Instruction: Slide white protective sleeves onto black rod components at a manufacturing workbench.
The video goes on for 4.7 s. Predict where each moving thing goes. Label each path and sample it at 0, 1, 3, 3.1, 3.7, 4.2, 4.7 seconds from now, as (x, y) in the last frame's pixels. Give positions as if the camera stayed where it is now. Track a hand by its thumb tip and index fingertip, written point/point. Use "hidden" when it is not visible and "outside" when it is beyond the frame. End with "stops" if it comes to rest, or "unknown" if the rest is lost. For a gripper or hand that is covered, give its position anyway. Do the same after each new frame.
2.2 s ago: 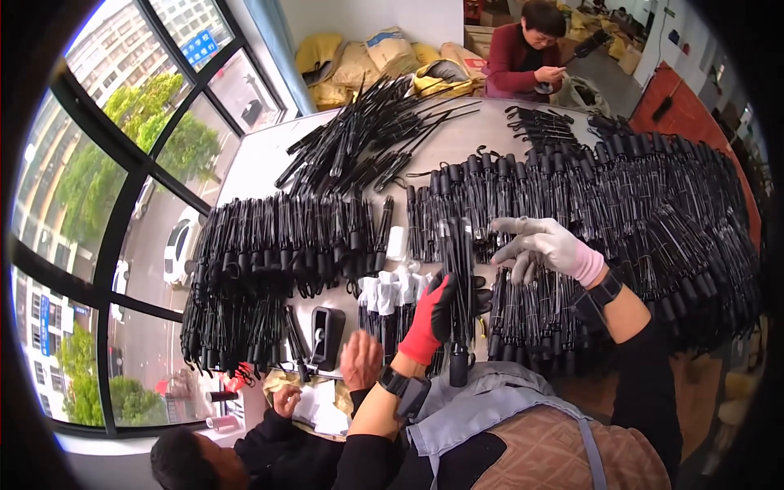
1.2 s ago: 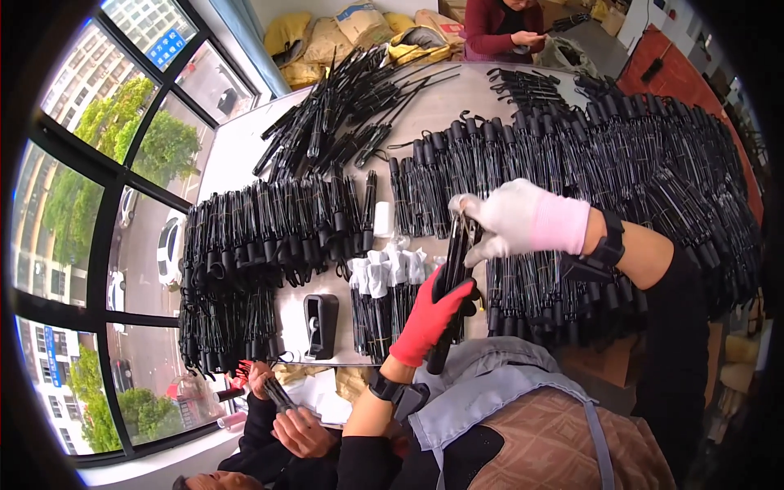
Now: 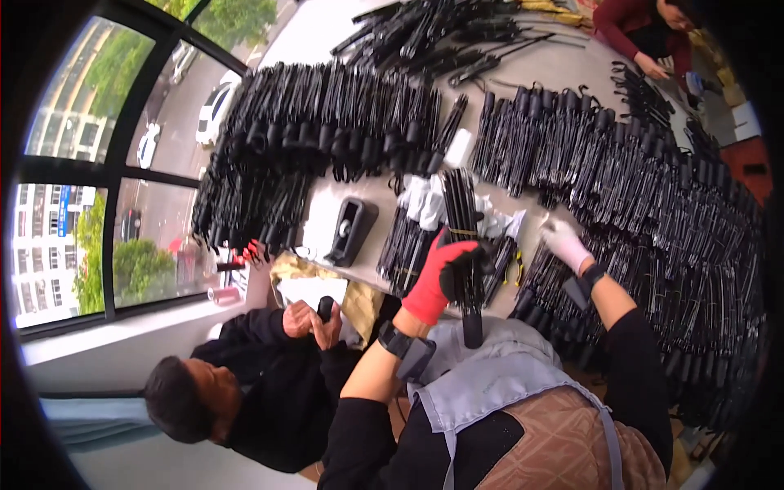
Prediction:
black folded umbrella frame: (464, 255) (431, 269) (315, 211) stops
black folded umbrella frame: hidden hidden (596, 159) (613, 177) (536, 237) (431, 268) (442, 268)
yellow-handled pliers: (516, 263) (516, 263) (516, 263) (516, 263) (516, 263) (510, 264) (560, 277)
left hand: (470, 243)/(480, 222) (434, 263)/(437, 246) (439, 255)/(394, 227) (437, 255)/(391, 229) (487, 243)/(445, 195) (439, 254)/(441, 251) (438, 248)/(446, 250)
right hand: (543, 228)/(543, 226) (498, 268)/(510, 263) (595, 186)/(597, 171) (617, 182)/(610, 178) (577, 256)/(569, 244) (518, 261)/(520, 258) (568, 283)/(569, 278)

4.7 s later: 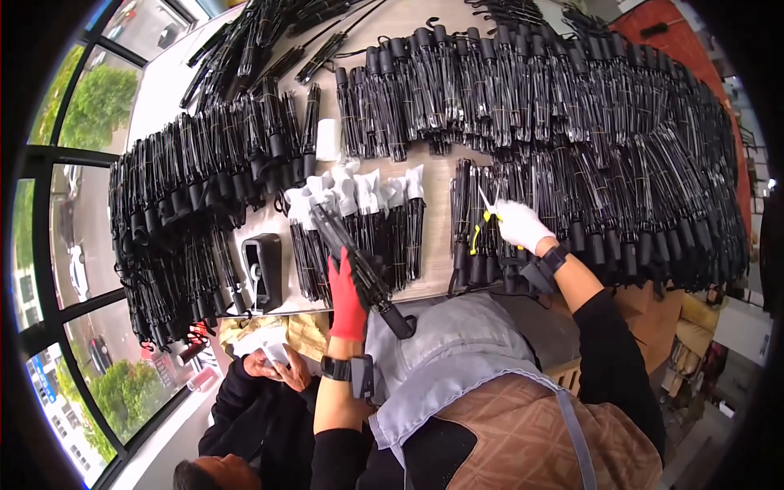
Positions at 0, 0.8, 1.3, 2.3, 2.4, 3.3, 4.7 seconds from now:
black folded umbrella frame: (360, 269) (400, 232) (451, 186) (431, 235) (400, 228) (300, 140) (120, 118)
yellow-handled pliers: (488, 218) (490, 233) (491, 243) stops
left hand: (345, 253)/(356, 250) (413, 232)/(384, 193) (455, 219)/(422, 180) (447, 247)/(435, 237) (408, 233)/(429, 218) (289, 122)/(322, 94) unknown
right hand: (500, 220)/(498, 214) (418, 215)/(420, 203) (480, 206)/(482, 211) (511, 117)/(496, 132) (502, 146)/(482, 162) (417, 246)/(393, 229) (540, 227)/(504, 225)

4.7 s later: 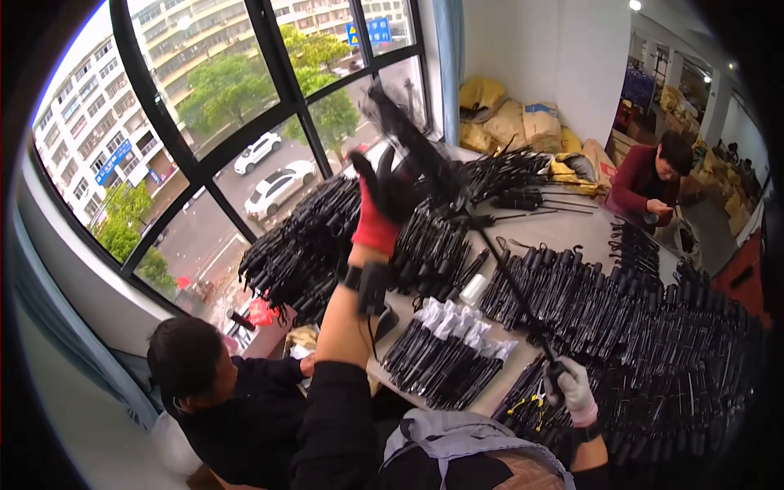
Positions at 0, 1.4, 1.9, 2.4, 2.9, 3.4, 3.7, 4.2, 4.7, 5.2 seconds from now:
black folded umbrella frame: (447, 190) (524, 146) (486, 239) (518, 275) (505, 318) (446, 319) (351, 294) (353, 306) stops
black folded umbrella frame: hidden hidden hidden hidden hidden hidden hidden (544, 290) (532, 339) (506, 321)
left hand: (365, 156)/(411, 143) (573, 274)/(563, 268) (450, 165)/(481, 171) (524, 247)/(543, 251) (522, 334)/(521, 320) (443, 332)/(439, 313) (353, 312)/(342, 293) (497, 370)/(497, 353) (544, 341)/(542, 313) (513, 287)/(522, 285)
right hand: (565, 368)/(547, 369) (575, 303)/(562, 295) (559, 407)/(545, 410) (545, 336)/(542, 319) (556, 313)/(560, 272) (468, 334)/(458, 332) (519, 350)/(522, 348) (528, 289)/(544, 286) (545, 312)/(537, 311) (503, 384)/(501, 384)

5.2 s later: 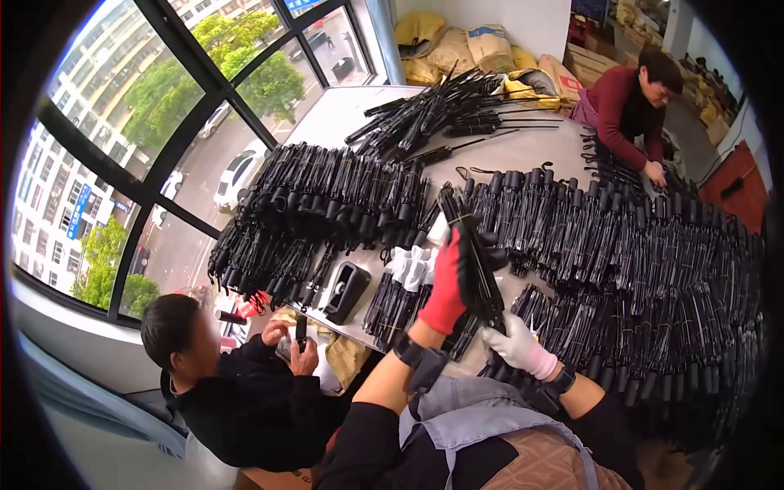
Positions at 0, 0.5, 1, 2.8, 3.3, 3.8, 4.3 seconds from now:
black folded umbrella frame: (473, 260) (493, 274) (512, 310) (426, 205) (476, 157) (510, 142) (559, 155)
left hand: (463, 225)/(476, 219) (469, 245)/(475, 243) (473, 295)/(476, 293) (429, 203)/(453, 190) (450, 164)/(453, 161) (490, 189)/(445, 193) (547, 204)/(502, 193)
right hand: (479, 335)/(479, 334) (482, 331)/(486, 318) (507, 366)/(511, 362) (467, 271)/(475, 261) (494, 247)/(496, 226) (509, 229)/(513, 204) (550, 241)/(559, 219)

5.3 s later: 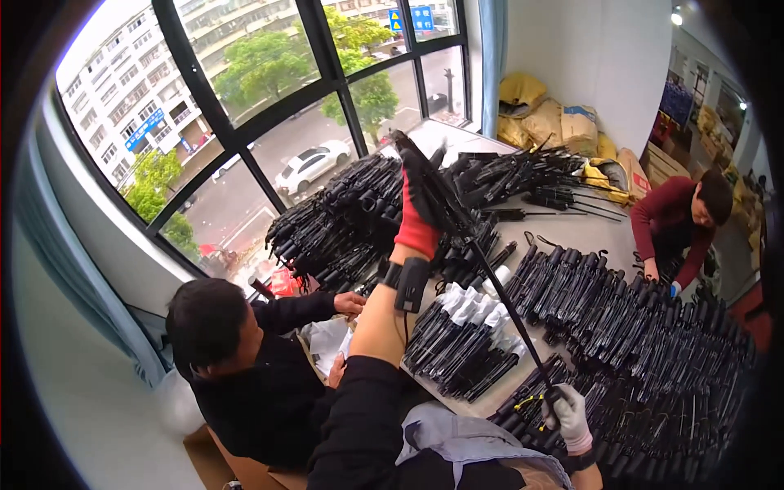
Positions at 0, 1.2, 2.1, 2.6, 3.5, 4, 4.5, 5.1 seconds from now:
black folded umbrella frame: (463, 227) (501, 99) (507, 186) (527, 248) (471, 279) (345, 261) hidden hidden
black folded umbrella frame: hidden hidden hidden hidden hidden hidden (580, 303) (602, 327)
left hand: (406, 152)/(447, 150) (524, 234)/(496, 216) (472, 105)/(501, 115) (531, 218)/(546, 226) (472, 293)/(469, 279) (346, 271)/(346, 259) (475, 361)/(477, 346) (601, 322)/(604, 284)
right hand: (562, 395)/(548, 392) (533, 275)/(534, 257) (571, 377)/(553, 375) (555, 314)/(556, 295) (515, 284)/(499, 290) (565, 358)/(566, 361) (574, 302)/(580, 316) (604, 329)/(596, 334)

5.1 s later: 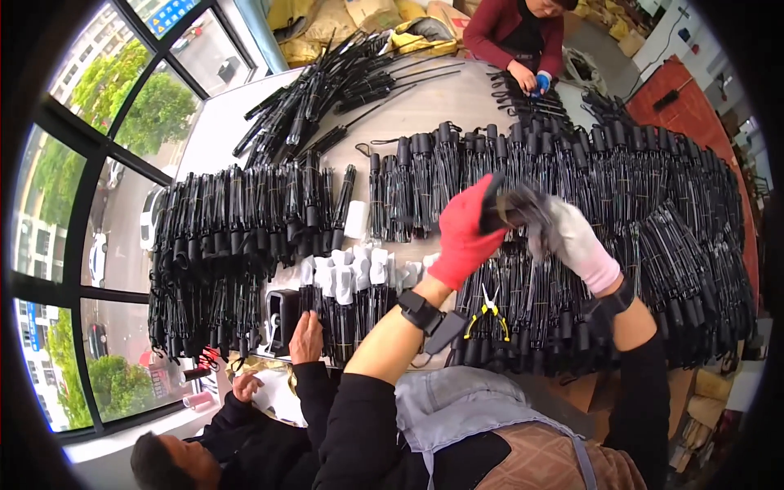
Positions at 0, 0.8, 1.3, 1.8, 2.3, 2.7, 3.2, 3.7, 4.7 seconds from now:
black folded umbrella frame: (514, 208) (385, 252) (400, 279) (449, 286) (439, 324) (460, 254) (408, 212) (416, 221) (328, 93)
left hand: (514, 225)/(493, 176) (378, 273)/(382, 258) (403, 309)/(377, 285) (432, 314)/(408, 300) (442, 354)/(423, 336) (395, 337)/(428, 304) (350, 295)/(351, 269) (388, 299)/(381, 271) (305, 159)/(317, 151)
right hand: (523, 235)/(515, 239) (449, 276)/(442, 254) (383, 286)/(363, 248) (416, 292)/(411, 286) (474, 326)/(479, 333) (512, 286)/(496, 292) (449, 342)/(450, 327) (459, 333)/(447, 328) (329, 209)/(324, 183)

